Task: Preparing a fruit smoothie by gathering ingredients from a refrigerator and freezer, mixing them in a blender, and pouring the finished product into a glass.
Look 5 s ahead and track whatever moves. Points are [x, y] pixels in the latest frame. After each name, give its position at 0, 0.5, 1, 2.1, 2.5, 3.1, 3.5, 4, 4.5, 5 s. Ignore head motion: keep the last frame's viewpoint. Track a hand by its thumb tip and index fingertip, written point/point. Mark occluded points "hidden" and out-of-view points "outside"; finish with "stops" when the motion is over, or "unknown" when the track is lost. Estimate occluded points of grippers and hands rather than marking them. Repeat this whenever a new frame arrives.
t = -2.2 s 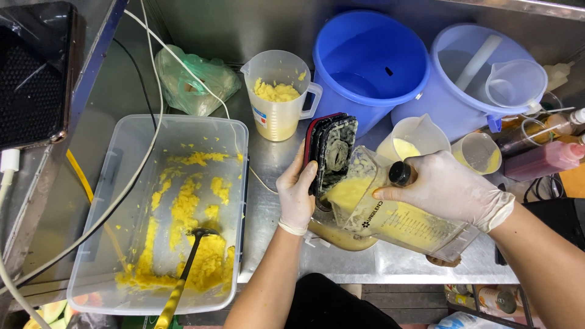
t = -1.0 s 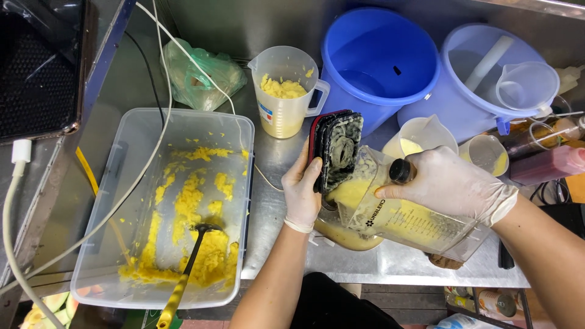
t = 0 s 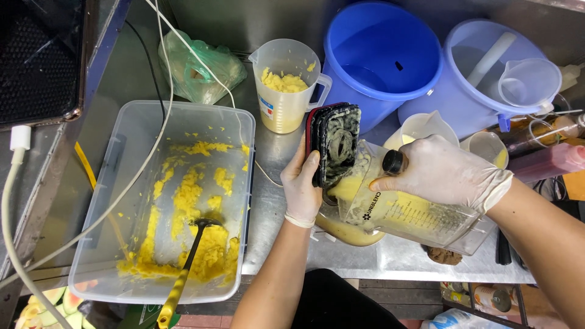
clear blender jar with black-tipped handle: [407, 204] [405, 202] [400, 200] [382, 176] [437, 205] [460, 183] stops
square black and red blender lid: [334, 143] [331, 146] [327, 149] [279, 174] [372, 166] [491, 162] stops
brown cleaning cloth: [443, 255] [443, 255] [443, 255] [443, 255] [443, 255] [443, 255] [451, 238] [437, 232] [484, 167] [426, 259]
left hand: [316, 154]/[311, 129] [312, 156]/[308, 133] [305, 160]/[304, 137] [290, 184]/[292, 163] [440, 203]/[439, 171] [389, 272]/[388, 264] [327, 247]/[314, 245] [297, 242]/[291, 240] [349, 276]/[347, 268] [386, 268]/[383, 261]
right hand: [371, 192]/[411, 176] [370, 188]/[415, 175] [361, 184]/[399, 172] [329, 175]/[332, 153] [474, 206]/[485, 193] [506, 229]/[496, 225] [500, 204]/[491, 201] [465, 245]/[477, 221] [496, 170]/[498, 153] [471, 269]/[463, 249]

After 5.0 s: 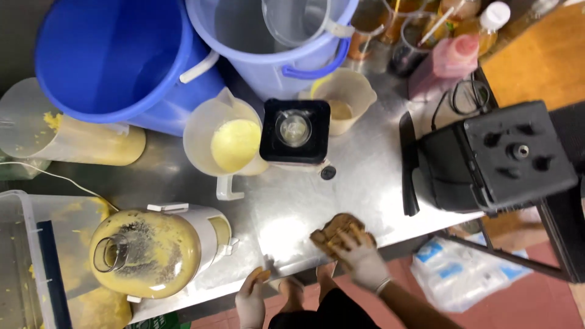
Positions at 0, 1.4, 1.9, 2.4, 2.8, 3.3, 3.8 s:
brown cleaning cloth: [337, 234] [264, 231] hidden hidden hidden hidden hidden
left hand: [258, 281]/[261, 271] [250, 288]/[258, 286] unknown
right hand: [343, 256]/[334, 234] [262, 274]/[251, 249] [441, 322]/[441, 314] outside outside outside outside

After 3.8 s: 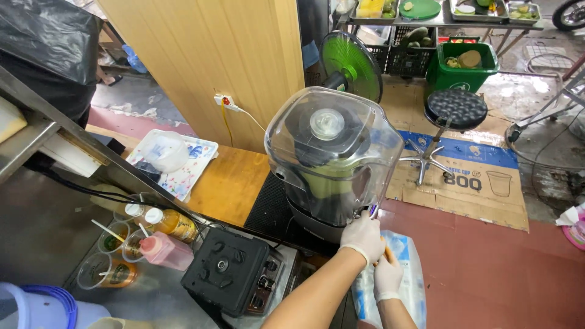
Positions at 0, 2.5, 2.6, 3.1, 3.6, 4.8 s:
clear blender sound cover: [333, 146] hidden hidden hidden hidden [322, 129]
left hand: [381, 238]/[373, 231] outside outside outside outside [351, 199]/[360, 174]

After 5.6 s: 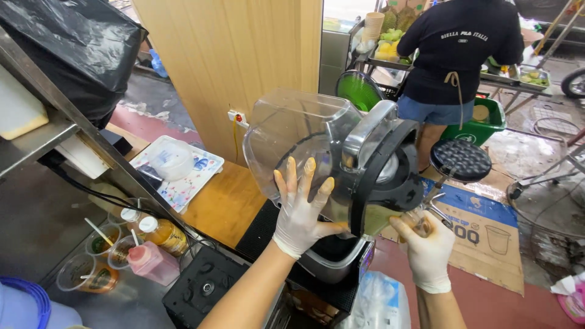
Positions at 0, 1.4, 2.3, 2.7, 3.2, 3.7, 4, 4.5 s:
clear blender sound cover: [324, 155] outside hidden hidden hidden hidden hidden hidden
blender jar of green smoothie: [384, 208] outside outside outside outside outside outside outside
black four-lobed blender lid: [388, 174] outside outside outside outside outside outside outside
left hand: [349, 228]/[334, 178] outside outside outside outside outside outside outside
right hand: [393, 223]/[399, 222] outside outside outside outside outside outside outside

